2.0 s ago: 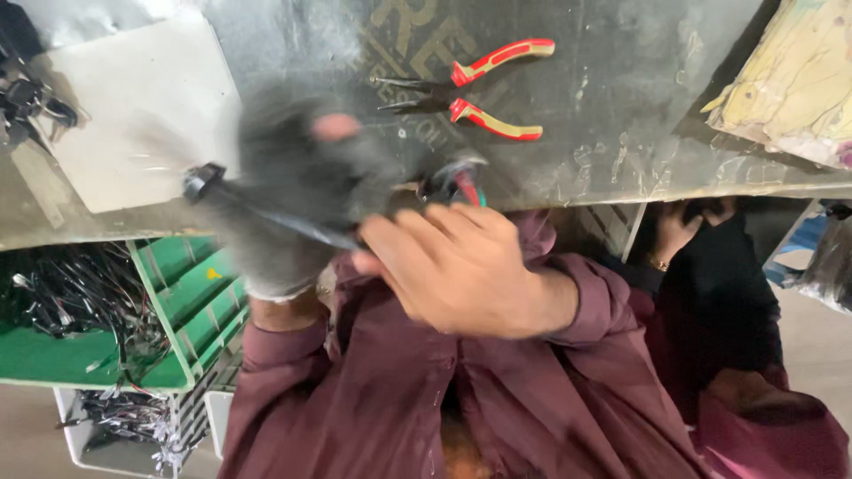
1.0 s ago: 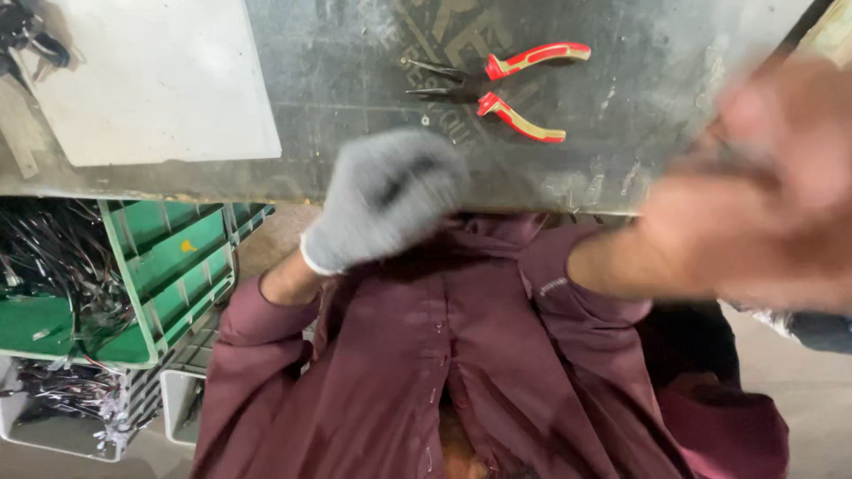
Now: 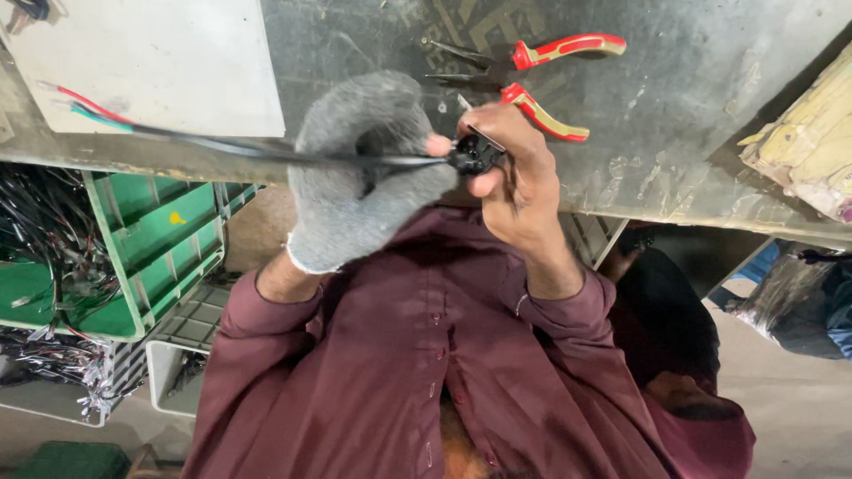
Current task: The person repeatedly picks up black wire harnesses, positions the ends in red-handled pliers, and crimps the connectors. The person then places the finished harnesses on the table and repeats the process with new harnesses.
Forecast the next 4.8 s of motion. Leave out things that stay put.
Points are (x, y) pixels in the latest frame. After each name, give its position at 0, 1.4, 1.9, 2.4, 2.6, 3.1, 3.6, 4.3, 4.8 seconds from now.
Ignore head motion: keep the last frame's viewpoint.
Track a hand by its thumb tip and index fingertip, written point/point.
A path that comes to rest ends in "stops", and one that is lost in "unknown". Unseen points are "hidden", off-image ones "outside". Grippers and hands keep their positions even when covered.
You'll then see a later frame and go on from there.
red-handled long-nose pliers: (514, 76) (514, 76) (514, 76) (513, 138) (498, 157) (481, 162) (497, 156) (477, 153) (504, 73)
black wire harness with connector: (306, 157) (371, 174) (382, 51) (534, 113) (551, 122) (487, 92) (508, 88) (557, 154) (121, 44)
left hand: (445, 171)/(414, 91) (448, 199)/(471, 181) (381, 126)/(399, 72) (434, 200)/(454, 135) (427, 188)/(442, 119) (453, 197)/(425, 103) (420, 176)/(426, 115) (444, 250)/(475, 146) (169, 86)/(95, 28)
right hand: (472, 178)/(480, 122) (457, 213)/(444, 161) (460, 137)/(534, 38) (477, 146)/(498, 114) (443, 145)/(491, 133) (462, 160)/(468, 130) (472, 153)/(506, 141) (438, 163)/(471, 145) (452, 108)/(516, 36)

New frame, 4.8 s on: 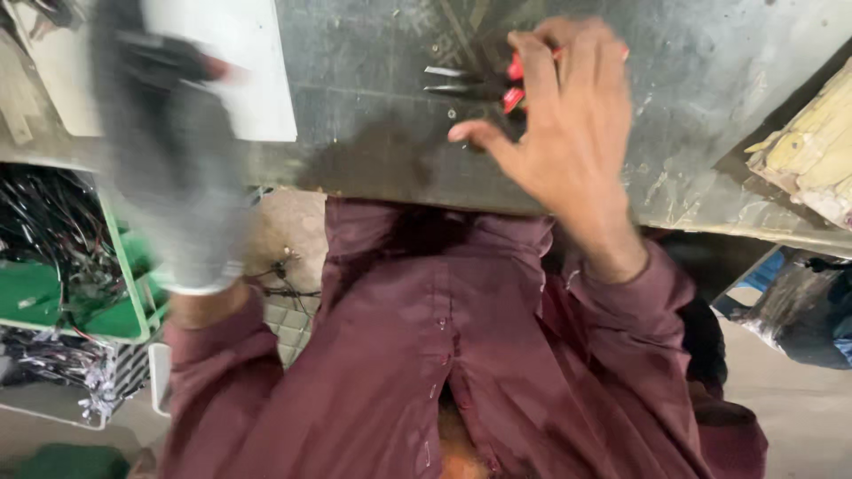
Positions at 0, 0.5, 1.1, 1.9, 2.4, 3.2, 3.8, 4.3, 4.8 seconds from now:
black wire harness with connector: hidden hidden (444, 161) (384, 95) (599, 274) (343, 161) (341, 101) (459, 50) (355, 176)
left hand: (193, 94)/(125, 38) (366, 79)/outside (444, 116)/(465, 84) (388, 116)/(398, 96) (531, 301)/(545, 274) (446, 176)/(441, 137) (465, 154)/(439, 103) (466, 141)/(455, 80) (454, 251)/(476, 215)
right hand: (465, 116)/(529, 47) (450, 23)/(434, 17) (473, 262)/(421, 227) (422, 166)/(441, 145) outside/(784, 332) (469, 163)/(484, 104) (481, 148)/(492, 105) (488, 138)/(470, 133) (483, 237)/(448, 188)

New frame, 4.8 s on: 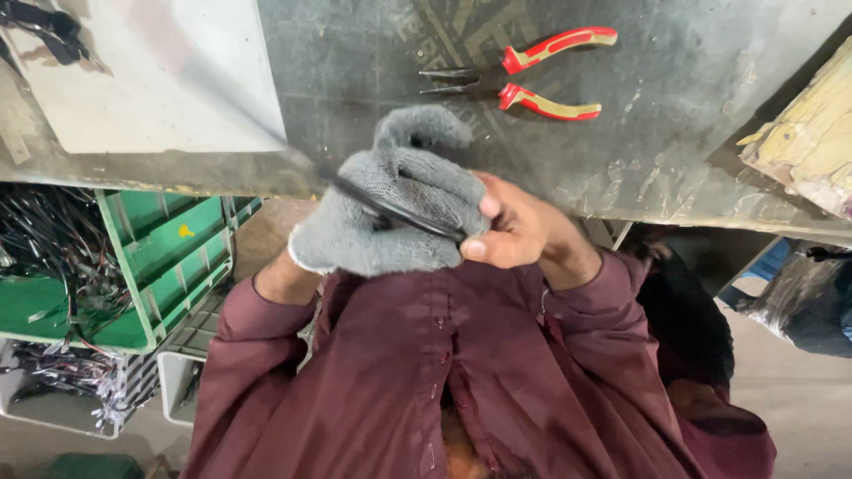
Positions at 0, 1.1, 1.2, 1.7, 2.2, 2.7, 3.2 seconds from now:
red-handled long-nose pliers: (511, 79) (586, 138) (501, 153) (483, 161) (466, 170) (477, 164) (463, 169)
black wire harness with connector: (339, 184) (535, 104) (550, 123) (529, 104) (474, 101) (490, 87) (499, 136)
left hand: (440, 256)/(460, 220) (428, 194)/(457, 155) (438, 195)/(455, 119) (405, 189)/(407, 100) (438, 206)/(408, 123) (402, 188)/(407, 133) (433, 229)/(429, 132)
right hand: (472, 239)/(436, 192) (484, 140)/(500, 119) (456, 157)/(477, 133) (428, 135)/(492, 142) (440, 172)/(450, 133) (461, 163)/(485, 146) (412, 150)/(453, 145)

